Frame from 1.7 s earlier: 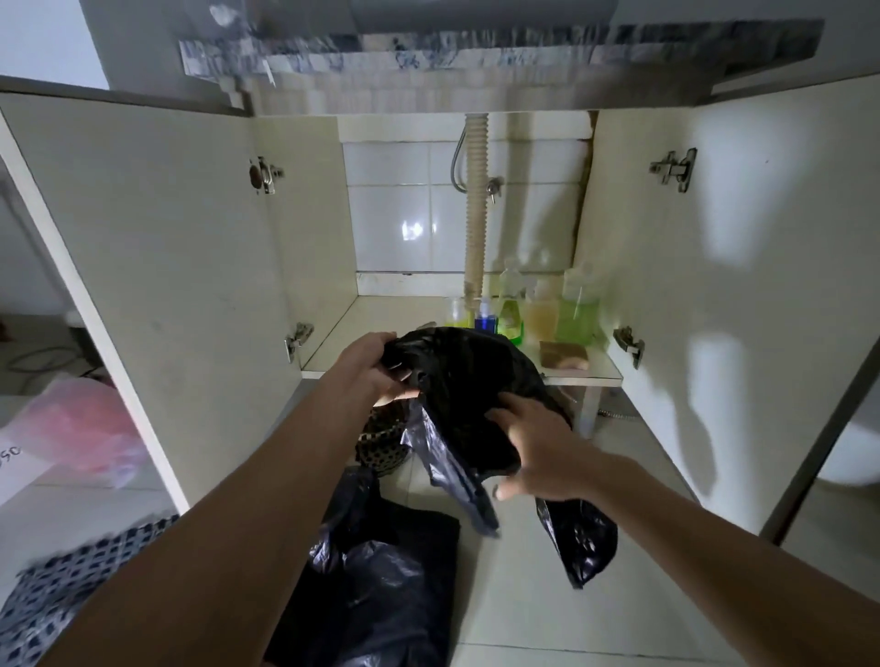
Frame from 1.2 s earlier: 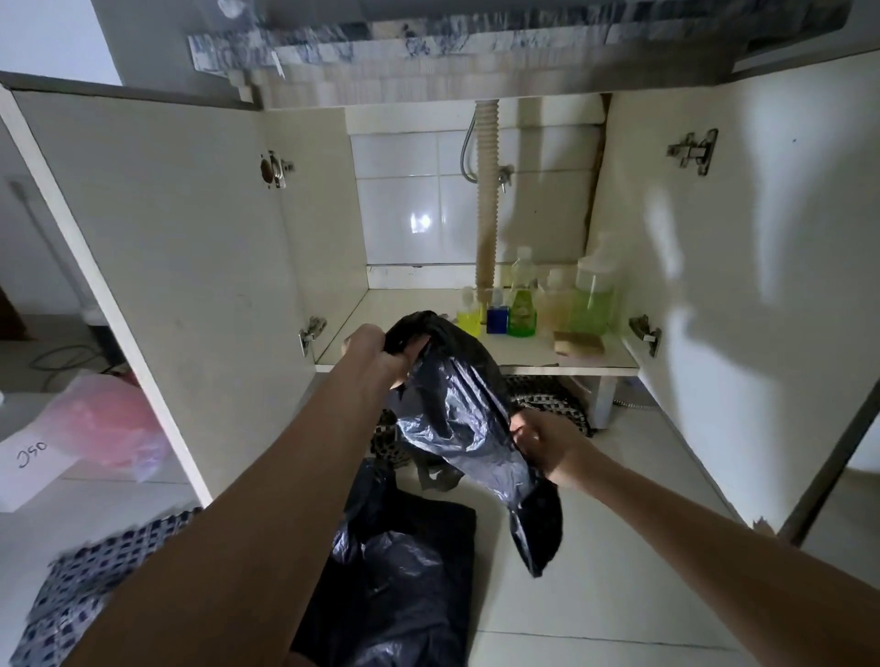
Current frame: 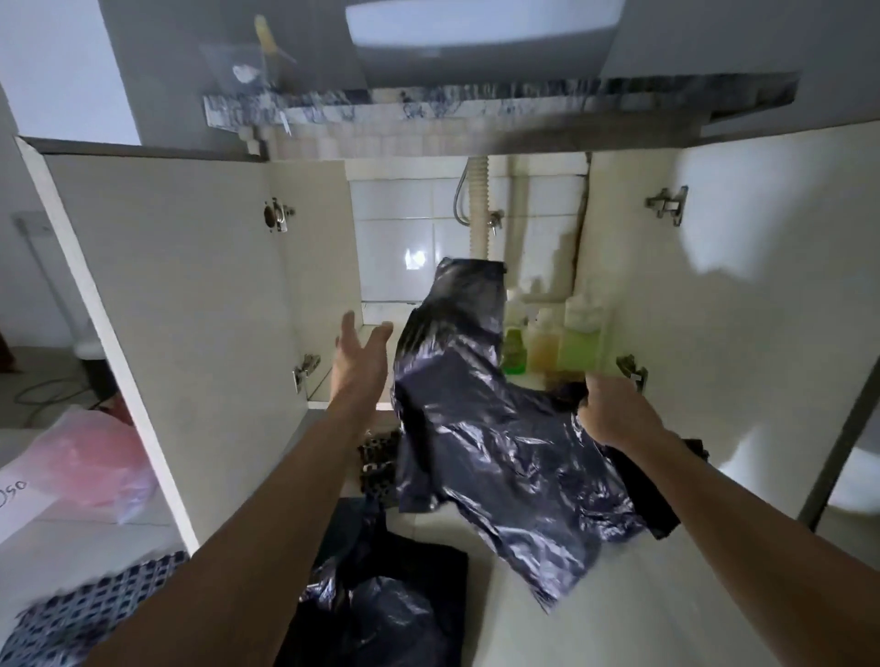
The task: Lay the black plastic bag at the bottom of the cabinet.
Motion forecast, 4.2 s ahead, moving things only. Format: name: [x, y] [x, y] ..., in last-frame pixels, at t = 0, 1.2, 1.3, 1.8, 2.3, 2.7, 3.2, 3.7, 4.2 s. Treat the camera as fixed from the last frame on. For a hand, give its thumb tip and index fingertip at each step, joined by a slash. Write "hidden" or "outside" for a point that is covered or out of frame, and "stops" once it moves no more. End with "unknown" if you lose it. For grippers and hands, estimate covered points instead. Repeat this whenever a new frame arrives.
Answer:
black plastic bag: [502, 447] [552, 455] [547, 433] [540, 509] [561, 599] [583, 608] stops
black plastic bag: [385, 598] [385, 598] [385, 598] [385, 598] [385, 598] [385, 598] [342, 625] [355, 637] [480, 481]
left hand: [389, 319]/[353, 308] [489, 359]/[489, 354] [487, 350]/[487, 345] [495, 582]/[502, 566] outside [417, 533]/[414, 506] outside [258, 543]/[259, 527] [413, 333]/[417, 327]
right hand: [591, 399]/[591, 400] [617, 369]/[627, 366] [621, 361]/[632, 357] [646, 548]/[645, 548] outside [471, 586]/[469, 574] outside [328, 534]/[357, 538] [496, 413]/[520, 397]

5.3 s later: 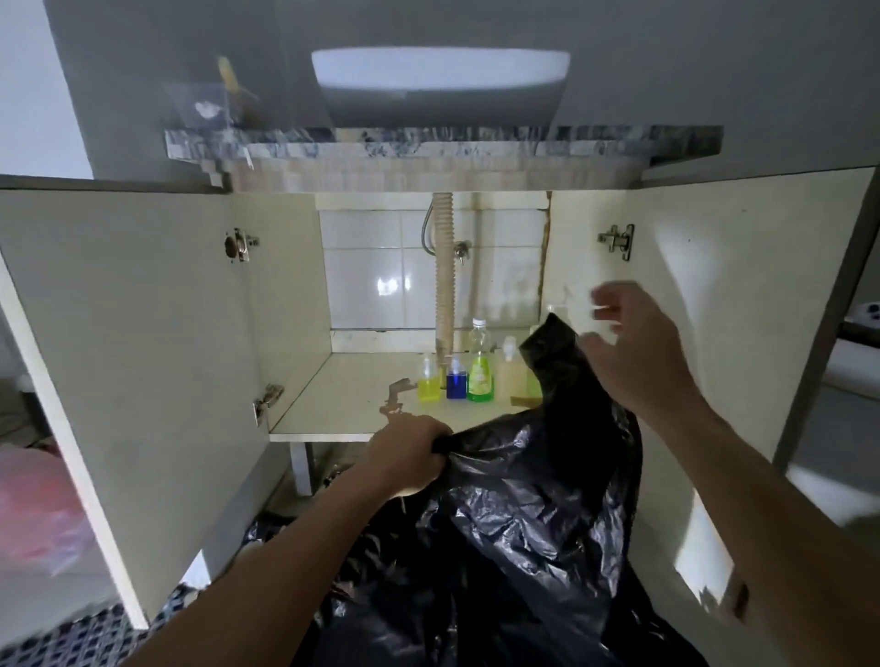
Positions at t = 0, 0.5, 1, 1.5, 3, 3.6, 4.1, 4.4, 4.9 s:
black plastic bag: [529, 509] [517, 526] [557, 461] [534, 564] [526, 634] stops
black plastic bag: hidden [380, 605] [380, 605] [380, 605] [233, 641] [401, 496] [543, 436] [543, 469] [524, 510]
left hand: [438, 449]/[453, 447] [422, 471]/[425, 452] [464, 437]/[477, 421] [471, 665]/[494, 638] outside [357, 395]/[372, 389] [512, 476]/[446, 400] [449, 457]/[458, 456] [462, 424]/[471, 404]
right hand: [586, 334]/[586, 291] [544, 440]/[552, 435] [592, 403]/[587, 386] [638, 623]/[623, 618] [267, 655]/outside [437, 429]/[455, 404] [580, 392]/[570, 394] [598, 401]/[593, 412] [503, 468]/[492, 400]

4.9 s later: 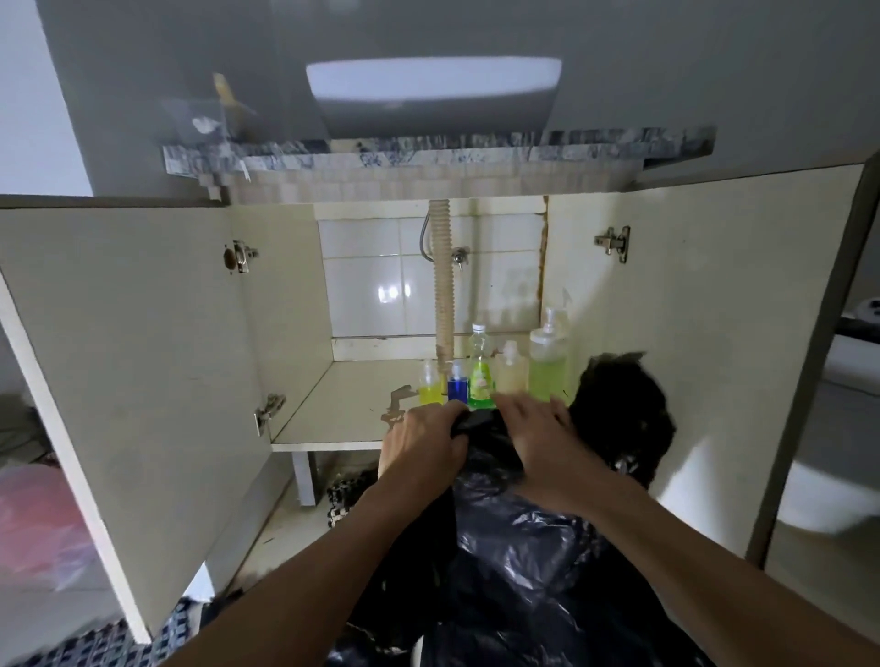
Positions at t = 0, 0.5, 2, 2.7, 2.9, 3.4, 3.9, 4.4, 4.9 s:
black plastic bag: [523, 516] [522, 496] [546, 665] [529, 651] [529, 651] [529, 651] [529, 651] [529, 651] hidden
black plastic bag: [366, 651] [366, 651] [366, 651] [366, 651] [366, 651] outside outside outside [433, 532]
left hand: [460, 429]/[469, 410] [402, 443]/[410, 443] outside [417, 607]/[412, 570] [322, 616]/[312, 591] outside [164, 610]/[179, 598] [204, 630]/[187, 631] [341, 435]/[364, 415]
right hand: [503, 474]/[490, 405] [547, 415]/[551, 411] outside [457, 586]/[455, 570] [352, 609]/[353, 588] outside [228, 641]/[281, 614] [265, 550]/[280, 564] [457, 455]/[473, 430]

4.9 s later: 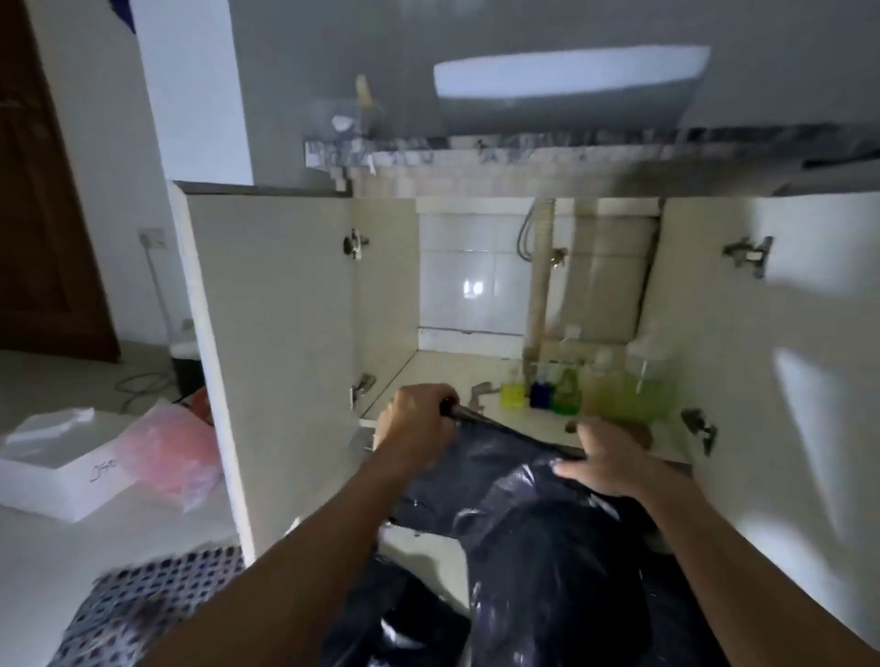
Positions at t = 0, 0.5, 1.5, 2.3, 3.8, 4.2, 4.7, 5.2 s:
black plastic bag: [536, 529] [629, 506] [588, 563] [592, 569] outside stops
black plastic bag: [392, 619] [392, 619] [392, 619] [392, 619] [392, 619] [392, 619] [333, 642] [419, 519]
left hand: [441, 421]/[463, 404] [563, 484]/[558, 447] [548, 446]/[550, 447] [537, 447]/[536, 438] outside/[525, 660] outside/[372, 639] outside [372, 497]/[367, 491]
right hand: [551, 459]/[568, 436] [670, 420]/[661, 423] [600, 517]/[601, 457] [720, 474]/[713, 468] outside outside outside [505, 440]/[516, 443]

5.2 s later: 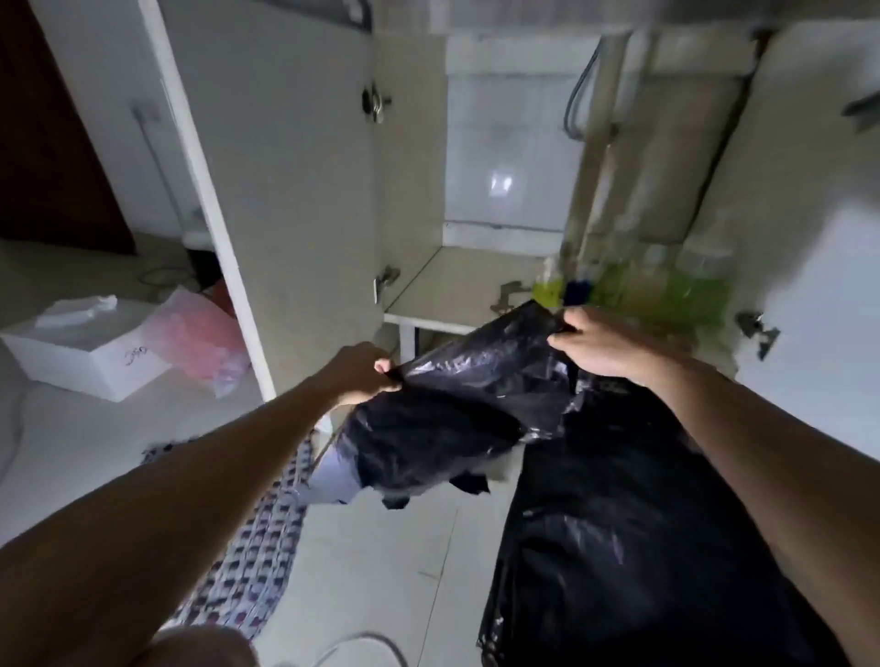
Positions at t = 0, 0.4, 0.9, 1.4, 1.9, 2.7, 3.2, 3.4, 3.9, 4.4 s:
black plastic bag: [461, 406] [629, 382] [737, 449] [718, 426] [740, 438] [654, 448] [629, 437] [625, 439] [709, 447] [719, 345]
left hand: [402, 387]/[397, 381] [584, 296]/[597, 299] [591, 348]/[594, 345] [691, 324]/[637, 215] [678, 447]/[630, 371] [601, 337]/[595, 344] [596, 342]/[596, 352] [586, 353]/[586, 347] [563, 368]/[562, 359] [606, 266]/[614, 268]
right hand: [553, 331]/[562, 336] [749, 321]/[767, 238] [768, 336]/[763, 360] [764, 307]/[764, 319] [761, 299]/[779, 335] [828, 328]/[847, 274] [636, 442]/[632, 419] [680, 400]/[677, 403] [811, 366]/[815, 375] outside/[850, 254]

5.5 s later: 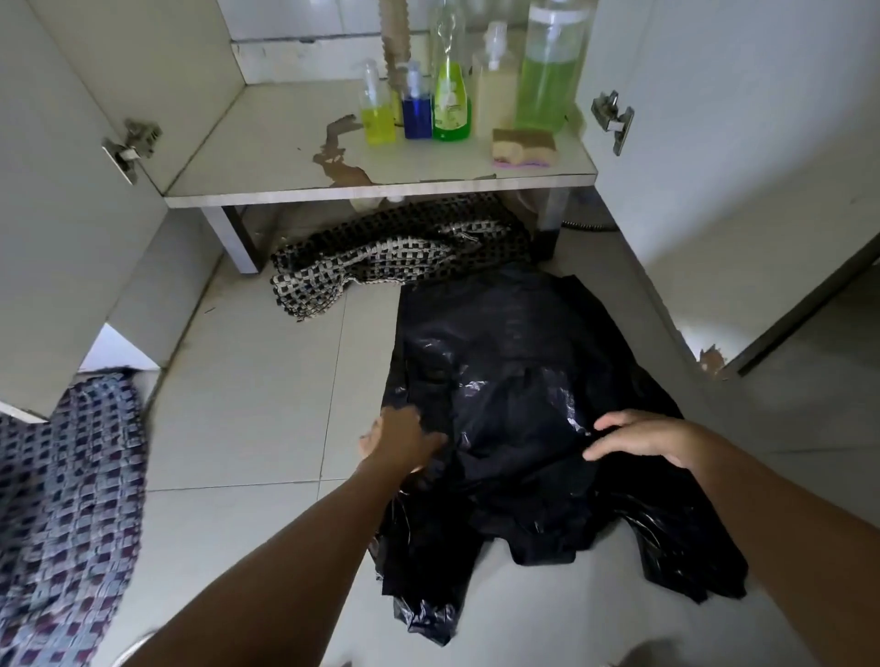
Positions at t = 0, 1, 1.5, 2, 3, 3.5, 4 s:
black plastic bag: [516, 413] [456, 423] [448, 459] [411, 393] [440, 348] [447, 434] [453, 439]
left hand: [450, 437]/[417, 426] [354, 488]/[343, 486] [324, 524]/[321, 538] [249, 428]/[258, 432] [343, 359]/[327, 378] [316, 484]/[308, 480] [446, 463]/[431, 416]
right hand: [585, 459]/[596, 436] [560, 437]/[566, 435] [560, 476]/[571, 476] [618, 400]/[582, 387] [542, 347]/[558, 359] [560, 445]/[588, 460] [562, 462]/[585, 476]

